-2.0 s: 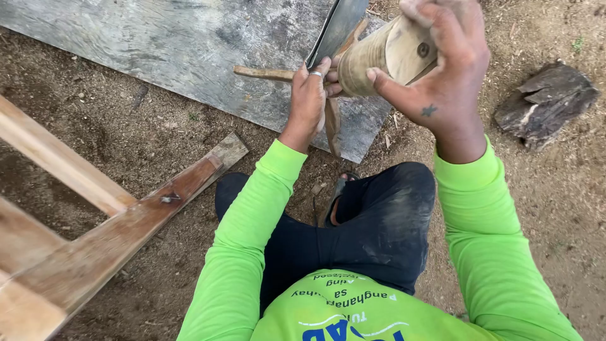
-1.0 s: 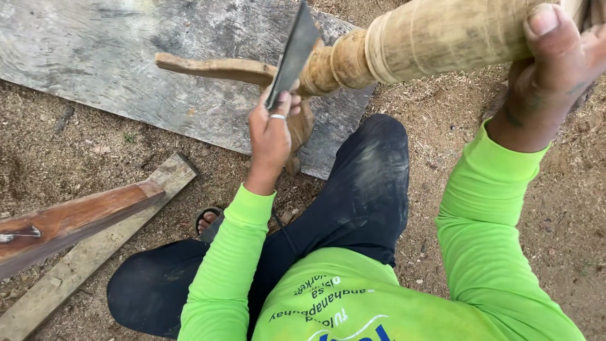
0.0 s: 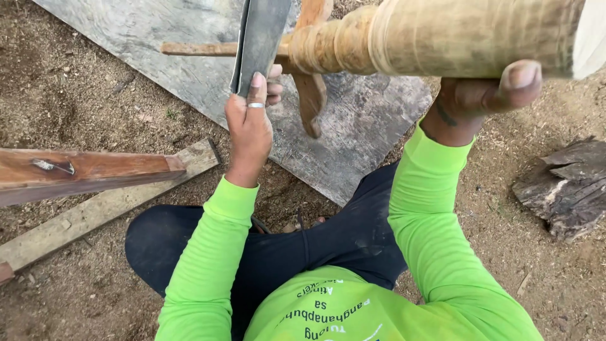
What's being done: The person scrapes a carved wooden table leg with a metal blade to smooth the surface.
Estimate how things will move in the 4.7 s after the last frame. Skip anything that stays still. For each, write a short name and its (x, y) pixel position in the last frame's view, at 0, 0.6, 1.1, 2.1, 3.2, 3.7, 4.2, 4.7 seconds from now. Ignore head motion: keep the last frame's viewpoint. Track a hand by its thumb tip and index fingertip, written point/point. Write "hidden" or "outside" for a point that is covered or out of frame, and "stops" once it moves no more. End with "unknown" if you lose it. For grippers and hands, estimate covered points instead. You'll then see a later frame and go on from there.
carved wooden table leg with three feet: (381, 40) (389, 54) (349, 78) (386, 97) (387, 104) (374, 112) (354, 99) (384, 119)
folded dark gray sandpaper sheet: (260, 40) (316, 35) (334, 46) (405, 55) (388, 77) (390, 46) (399, 107) (402, 74)
left hand: (258, 78)/(277, 70) (304, 71)/(317, 56) (320, 106)/(329, 85) (361, 101)/(377, 65) (353, 131)/(362, 93) (360, 88)/(373, 92) (347, 152)/(364, 108) (359, 123)/(373, 87)
right hand: (523, 70)/(550, 3) (541, 96)/(579, 52) (473, 129)/(545, 47) (491, 150)/(550, 94) (475, 153)/(538, 96) (505, 187)/(553, 123) (510, 194)/(553, 137) (480, 181)/(538, 122)

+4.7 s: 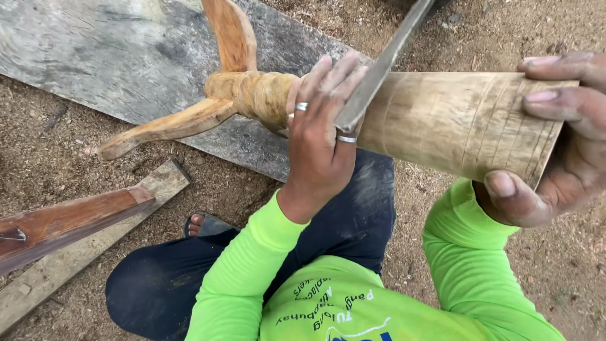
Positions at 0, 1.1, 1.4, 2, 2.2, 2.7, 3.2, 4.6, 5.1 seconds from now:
carved wooden table leg with three feet: (379, 114) (368, 85) (351, 84) (357, 106) (355, 109) (348, 132) (387, 136) (394, 103) (376, 125)
folded dark gray sandpaper sheet: (386, 62) (360, 52) (330, 43) (379, 44) (395, 32) (401, 62) (333, 49) (323, 18) (308, 67)
left hand: (347, 118)/(357, 79) (338, 93)/(345, 53) (333, 68)/(339, 40) (346, 61)/(346, 68) (362, 59)/(358, 85) (356, 90)/(349, 107) (316, 97)/(313, 75) (309, 59)/(322, 60) (301, 98)/(310, 91)
right hand: (489, 167)/(538, 101) (488, 131)/(540, 50) (476, 129)/(531, 44) (493, 153)/(530, 87) (509, 153)/(551, 81) (499, 186)/(523, 123) (540, 182)/(579, 118) (535, 167)/(577, 110) (494, 186)/(520, 143)

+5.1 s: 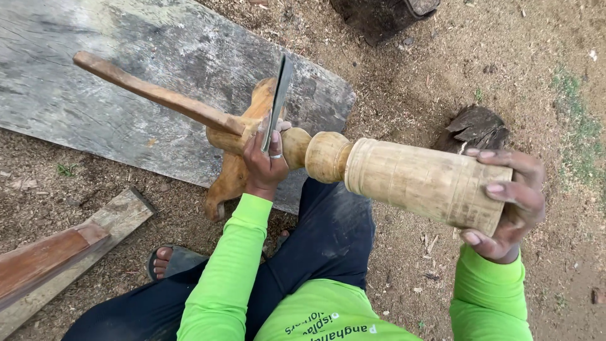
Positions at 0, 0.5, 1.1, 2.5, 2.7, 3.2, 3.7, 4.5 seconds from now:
carved wooden table leg with three feet: (352, 163) (350, 184) (385, 192) (360, 192) (355, 194) (359, 194) (372, 183) (368, 194)
folded dark gray sandpaper sheet: (278, 99) (321, 137) (392, 155) (305, 181) (326, 185) (329, 164) (324, 168) (331, 183)
left hand: (274, 132)/(282, 122) (311, 169)/(312, 143) (359, 182)/(368, 155) (302, 218)/(307, 201) (321, 217)/(319, 196) (322, 202)/(322, 181) (321, 211)/(323, 196) (338, 222)/(328, 218)
right hand: (466, 228)/(487, 187) (448, 254)/(477, 227) (454, 243)/(476, 220) (443, 256)/(469, 234) (443, 258)/(470, 232) (470, 255)/(492, 224) (514, 233)/(520, 163) (499, 272)/(509, 219)

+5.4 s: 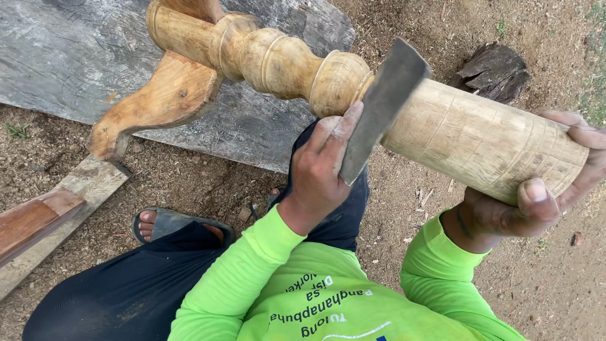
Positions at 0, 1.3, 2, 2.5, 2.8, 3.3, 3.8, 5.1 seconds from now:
carved wooden table leg with three feet: (352, 87) (367, 85) (374, 92) (392, 102) (386, 108) (369, 101) (348, 85) (355, 81)
folded dark gray sandpaper sheet: (383, 106) (393, 105) (383, 89) (377, 61) (385, 38) (349, 79) (377, 92) (380, 90)
left hand: (363, 147)/(356, 104) (367, 144)/(365, 104) (359, 135)/(363, 104) (361, 115)/(361, 111) (369, 96)/(372, 87) (340, 120)/(334, 106) (351, 135)/(346, 98) (364, 130)/(365, 120)
right hand: (537, 179)/(581, 130) (545, 170)/(576, 125) (542, 177)/(584, 125) (541, 172)/(574, 124) (533, 182)/(555, 130) (520, 185)/(543, 147) (525, 184)/(570, 138) (541, 177)/(567, 138)

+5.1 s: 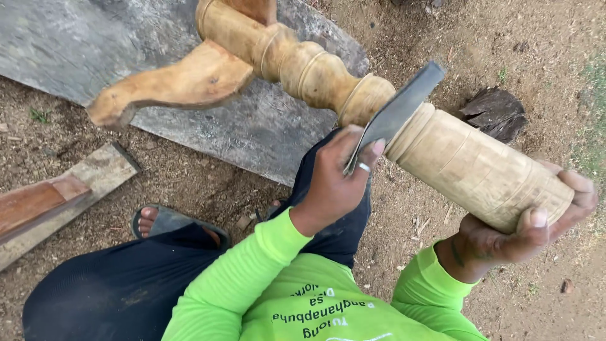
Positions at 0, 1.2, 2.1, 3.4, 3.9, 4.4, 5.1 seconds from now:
carved wooden table leg with three feet: (374, 102) (374, 102) (399, 110) (398, 118) (384, 93) (306, 26) (402, 112)
folded dark gray sandpaper sheet: (398, 112) (407, 108) (372, 62) (391, 91) (376, 50) (251, 16) (370, 75)
left hand: (379, 147)/(380, 138) (371, 150)/(381, 114) (362, 106)/(366, 101) (369, 129)/(369, 116) (367, 90)/(365, 75) (271, 16)/(277, 5) (358, 120)/(352, 114)
right hand: (542, 206)/(566, 173) (542, 219)/(577, 177) (569, 201)/(587, 156) (566, 214)/(599, 162) (577, 174)/(595, 129) (491, 28)/outside (567, 199)/outside

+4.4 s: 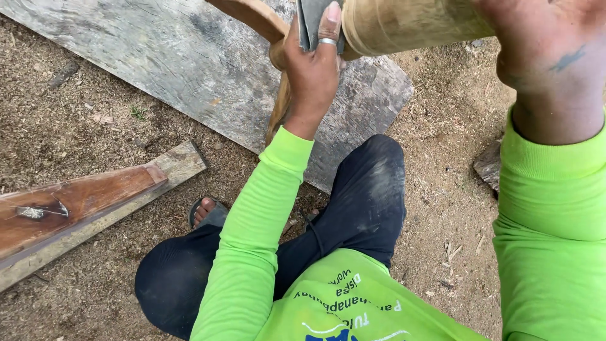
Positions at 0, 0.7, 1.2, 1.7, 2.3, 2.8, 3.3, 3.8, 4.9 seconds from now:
carved wooden table leg with three feet: (360, 24) (435, 98) (456, 98) (463, 113) (455, 124) (440, 143) (466, 151) (457, 141) (395, 128)
folded dark gray sandpaper sheet: (315, 19) (409, 63) (438, 80) (458, 99) (451, 120) (407, 96) (347, 62) (293, 2) (406, 143)
left hand: (332, 18)/(334, 12) (397, 99)/(392, 96) (430, 114)/(422, 104) (444, 129)/(445, 113) (431, 149)/(441, 123) (397, 121)/(395, 120) (342, 81)/(329, 57) (292, 23)/outside (390, 158)/(405, 133)
right hand: (510, 18)/outside (587, 164)/outside outside (568, 188)/(582, 126) (552, 201)/(558, 143) (573, 232)/(556, 174) (552, 213)/(564, 184) (526, 207)/(541, 181) (423, 184)/(448, 150)

